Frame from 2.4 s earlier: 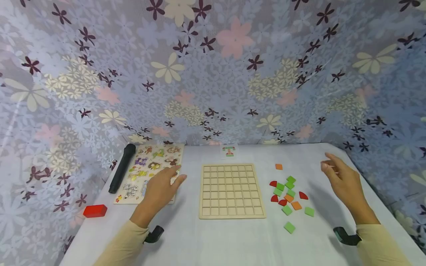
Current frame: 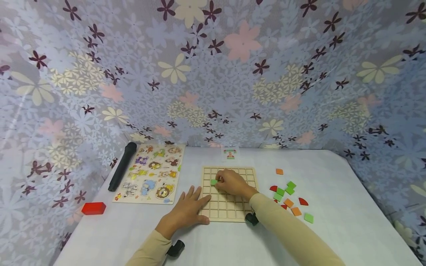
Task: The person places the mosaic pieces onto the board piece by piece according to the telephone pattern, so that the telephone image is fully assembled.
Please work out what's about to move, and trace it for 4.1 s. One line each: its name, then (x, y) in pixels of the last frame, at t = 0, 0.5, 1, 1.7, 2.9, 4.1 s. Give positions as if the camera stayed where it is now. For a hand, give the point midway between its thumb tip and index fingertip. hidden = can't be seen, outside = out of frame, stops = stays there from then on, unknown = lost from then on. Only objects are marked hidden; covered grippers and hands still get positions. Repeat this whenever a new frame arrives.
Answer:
red quarter-circle tile: (304, 201) (304, 201) (304, 201) (303, 201) (307, 197) (287, 175)
right hand: (221, 183) (221, 183) (241, 179) (306, 201) (310, 198) (289, 175)

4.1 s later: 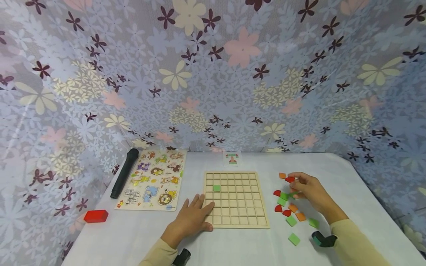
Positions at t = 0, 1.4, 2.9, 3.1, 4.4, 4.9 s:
red quarter-circle tile: (290, 179) (217, 181) stops
green square tile: (295, 189) (295, 189) (295, 189) (295, 189) (299, 184) (266, 164)
right hand: (292, 178) (223, 181) (305, 177) (303, 180) (298, 183) (271, 163)

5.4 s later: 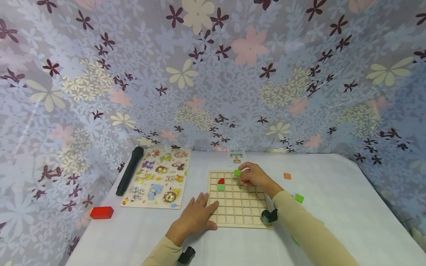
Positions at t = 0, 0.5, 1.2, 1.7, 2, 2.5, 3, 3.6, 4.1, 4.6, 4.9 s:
green square tile: (238, 173) (229, 180) stops
green square tile: (300, 198) (300, 198) (300, 198) (300, 198) (300, 198) (300, 198) (299, 198) (302, 190) (279, 174) (251, 170) (239, 176)
right hand: (243, 172) (234, 180) (238, 176) (281, 172) (305, 182) (305, 193) (302, 197) (301, 189) (281, 173) (256, 169) (245, 175)

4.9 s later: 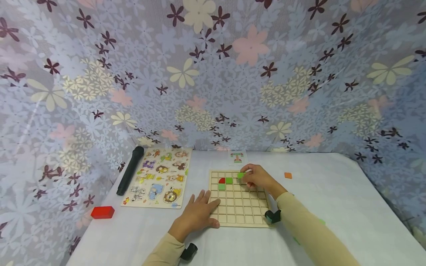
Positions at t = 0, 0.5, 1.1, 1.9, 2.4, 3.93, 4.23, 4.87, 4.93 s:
green square tile: (290, 196) (290, 196) (290, 196) (290, 196) (290, 196) (303, 190) (306, 191) (304, 186) (305, 184)
right hand: (246, 174) (241, 181) (242, 179) (298, 182) (293, 191) (309, 190) (310, 191) (308, 187) (308, 184)

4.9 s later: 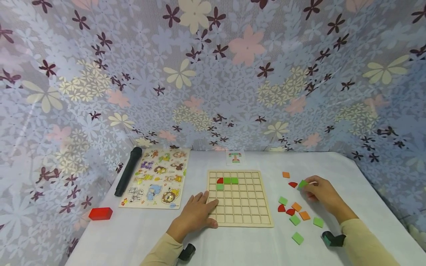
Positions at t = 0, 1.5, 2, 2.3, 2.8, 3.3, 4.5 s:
green square tile: (303, 184) (242, 180) stops
green square tile: (283, 200) (283, 200) (283, 200) (283, 200) (283, 200) (281, 198) (283, 180)
right hand: (306, 183) (246, 180) (248, 174) (280, 155) (294, 184) (285, 194) (286, 179)

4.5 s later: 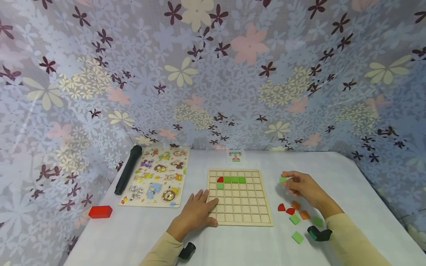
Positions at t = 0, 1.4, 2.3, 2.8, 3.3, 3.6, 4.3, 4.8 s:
red quarter-circle tile: hidden (293, 184) (283, 167) (257, 175) (250, 176) (250, 176) (249, 180) (249, 180)
green square tile: (283, 180) (283, 192) stops
right hand: (286, 178) (299, 185) (284, 166) (259, 174) (252, 176) stops

